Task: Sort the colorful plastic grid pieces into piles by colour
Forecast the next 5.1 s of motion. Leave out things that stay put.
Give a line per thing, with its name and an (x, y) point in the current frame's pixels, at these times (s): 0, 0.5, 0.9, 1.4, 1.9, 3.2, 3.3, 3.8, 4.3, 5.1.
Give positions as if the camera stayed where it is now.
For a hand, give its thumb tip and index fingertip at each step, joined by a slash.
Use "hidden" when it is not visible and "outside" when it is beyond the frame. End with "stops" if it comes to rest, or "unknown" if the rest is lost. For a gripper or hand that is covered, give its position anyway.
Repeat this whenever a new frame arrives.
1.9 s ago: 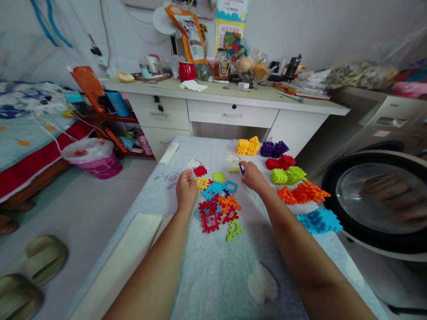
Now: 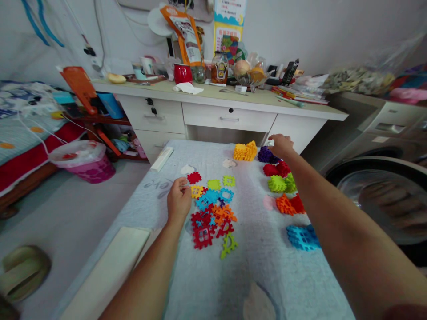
blue square frame piece: (226, 195) (226, 195) (226, 196) (233, 195) (235, 196) hidden hidden hidden hidden hidden
orange grid piece: (223, 214) (223, 214) (223, 214) (223, 214) (223, 214) (223, 214) (223, 214) (223, 214) (223, 214) (218, 222)
red square frame piece: (203, 236) (203, 236) (203, 236) (203, 236) (203, 236) (203, 236) (203, 236) (202, 226) (202, 221) (201, 220)
left hand: (188, 188)/(187, 180) (186, 189)/(186, 180) (186, 189)/(187, 181) (188, 190)/(187, 180) (188, 190)/(187, 180) (201, 202)/(202, 193) (202, 214)/(205, 203) (208, 237)/(205, 210) (197, 221)/(197, 206) (196, 221)/(200, 210)
right hand: (270, 146)/(268, 140) (237, 201)/(233, 194) (231, 203)/(229, 191) (240, 193)/(235, 196) (233, 202)/(234, 191) (286, 242)/(274, 218) (262, 241)/(253, 220) (235, 225)/(224, 208) (233, 220)/(229, 207) (226, 228)/(219, 218)

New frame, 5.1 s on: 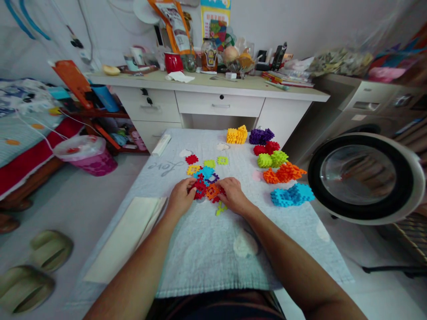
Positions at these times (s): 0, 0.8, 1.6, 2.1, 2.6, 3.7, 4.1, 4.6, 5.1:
orange grid piece: (213, 192) (225, 182) (238, 182) hidden hidden hidden hidden hidden hidden
orange triangle piece: hidden (221, 181) (227, 184) (227, 184) (227, 184) (242, 174) (281, 174) hidden hidden
left hand: (195, 189)/(197, 182) (192, 187)/(194, 182) (191, 187)/(193, 181) (193, 187)/(194, 182) (193, 187)/(194, 182) (194, 189)/(196, 184) (194, 189)/(196, 184) (194, 189)/(196, 184) (202, 194)/(198, 183)
right hand: (220, 194)/(214, 187) (232, 179)/(226, 180) (237, 186)/(236, 176) (277, 175)/(269, 167) (268, 176)/(264, 166) (246, 179)/(247, 180) (278, 171)/(279, 172) (283, 173)/(281, 174) (234, 188)/(232, 183)

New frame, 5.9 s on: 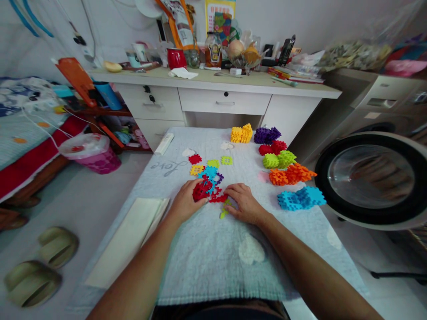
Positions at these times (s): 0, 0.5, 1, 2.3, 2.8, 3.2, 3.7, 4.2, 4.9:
red square frame piece: (200, 191) (200, 192) (205, 190) (203, 188) (211, 190) (211, 190) (211, 190) (207, 190) (241, 173)
red triangle piece: (221, 198) (224, 200) (231, 186) hidden (228, 187) stops
blue square frame piece: hidden hidden hidden (215, 186) (222, 178) stops
left hand: (206, 198)/(204, 181) (207, 198)/(203, 179) (210, 196)/(208, 179) (205, 195)/(202, 178) (205, 195)/(202, 179) (202, 192)/(201, 179) (196, 190)/(200, 180) (192, 188)/(197, 179) (192, 189)/(197, 179)
right hand: (224, 207)/(223, 195) (226, 203)/(226, 199) (237, 190)/(235, 182) (216, 195)/(209, 183) (225, 173)/(224, 181) (219, 183)/(218, 170) (225, 177)/(226, 168) (213, 197)/(203, 183) (245, 178)/(237, 162)

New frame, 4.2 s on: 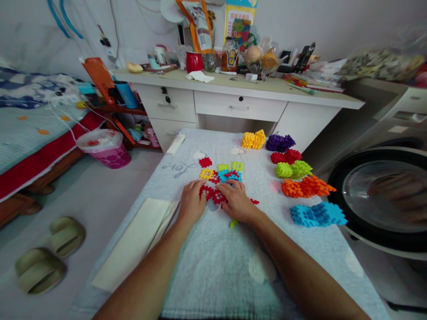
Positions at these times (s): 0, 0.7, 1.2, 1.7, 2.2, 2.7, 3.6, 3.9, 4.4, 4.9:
red square frame piece: (218, 196) (254, 181) (243, 183) (271, 155) (279, 152) hidden hidden hidden hidden hidden
red square frame piece: (207, 192) (207, 192) (207, 192) (207, 192) (207, 192) (207, 192) (208, 195) (205, 193) (206, 194) (220, 189)
blue square frame piece: (235, 182) (235, 184) (235, 184) (235, 184) (235, 184) (235, 184) (239, 190) (244, 185) (247, 188) (247, 188)
left hand: (203, 193)/(208, 183) (203, 194)/(208, 183) (206, 193)/(208, 184) (207, 193)/(208, 184) (207, 193)/(208, 184) (207, 193)/(208, 184) (213, 203)/(212, 187) (208, 196)/(207, 187) (198, 188)/(201, 180) (200, 190)/(202, 180)
right hand: (223, 204)/(214, 188) (258, 187)/(250, 169) (247, 190)/(244, 173) (275, 162)/(268, 153) (282, 156)/(278, 151) (278, 153)/(276, 149) (245, 187)/(241, 186) (249, 184)/(245, 178) (215, 205)/(207, 194) (224, 184)/(223, 187)

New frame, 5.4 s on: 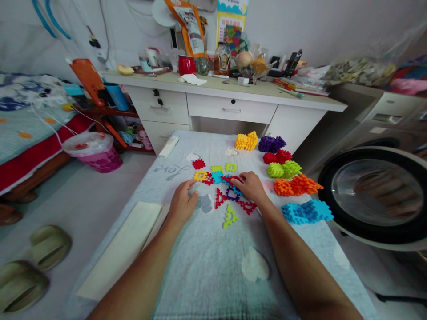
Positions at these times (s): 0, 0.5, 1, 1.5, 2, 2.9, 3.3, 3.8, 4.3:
red square frame piece: (231, 180) (232, 180) (270, 151) hidden hidden hidden hidden hidden hidden
red triangle piece: (246, 206) (246, 206) (246, 206) (246, 206) (246, 206) (250, 201) (248, 204) (263, 160) hidden
right hand: (233, 179)/(239, 181) (237, 182)/(238, 178) (269, 158)/(266, 150) (270, 157)/(267, 152) (260, 174)/(257, 167) (257, 204)/(248, 202) (256, 207)/(255, 206) (270, 167)/(269, 168) (277, 156)/(280, 154)

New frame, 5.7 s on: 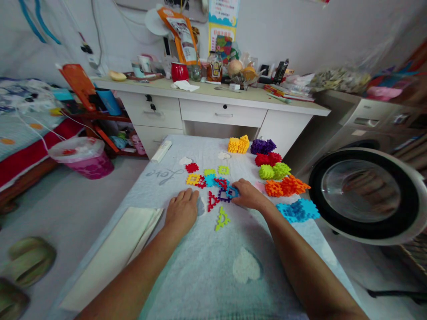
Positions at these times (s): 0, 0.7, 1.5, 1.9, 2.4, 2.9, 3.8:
red triangle piece: (222, 183) (222, 183) (222, 183) (223, 184) (243, 163) hidden hidden
blue square frame piece: (232, 192) (287, 206) hidden hidden hidden hidden hidden
right hand: (234, 200)/(232, 190) (293, 215)/(281, 199) (248, 209)/(241, 196) (226, 190)/(228, 191) (251, 167)/(251, 169) (274, 157)/(275, 156) (222, 199)/(218, 196)

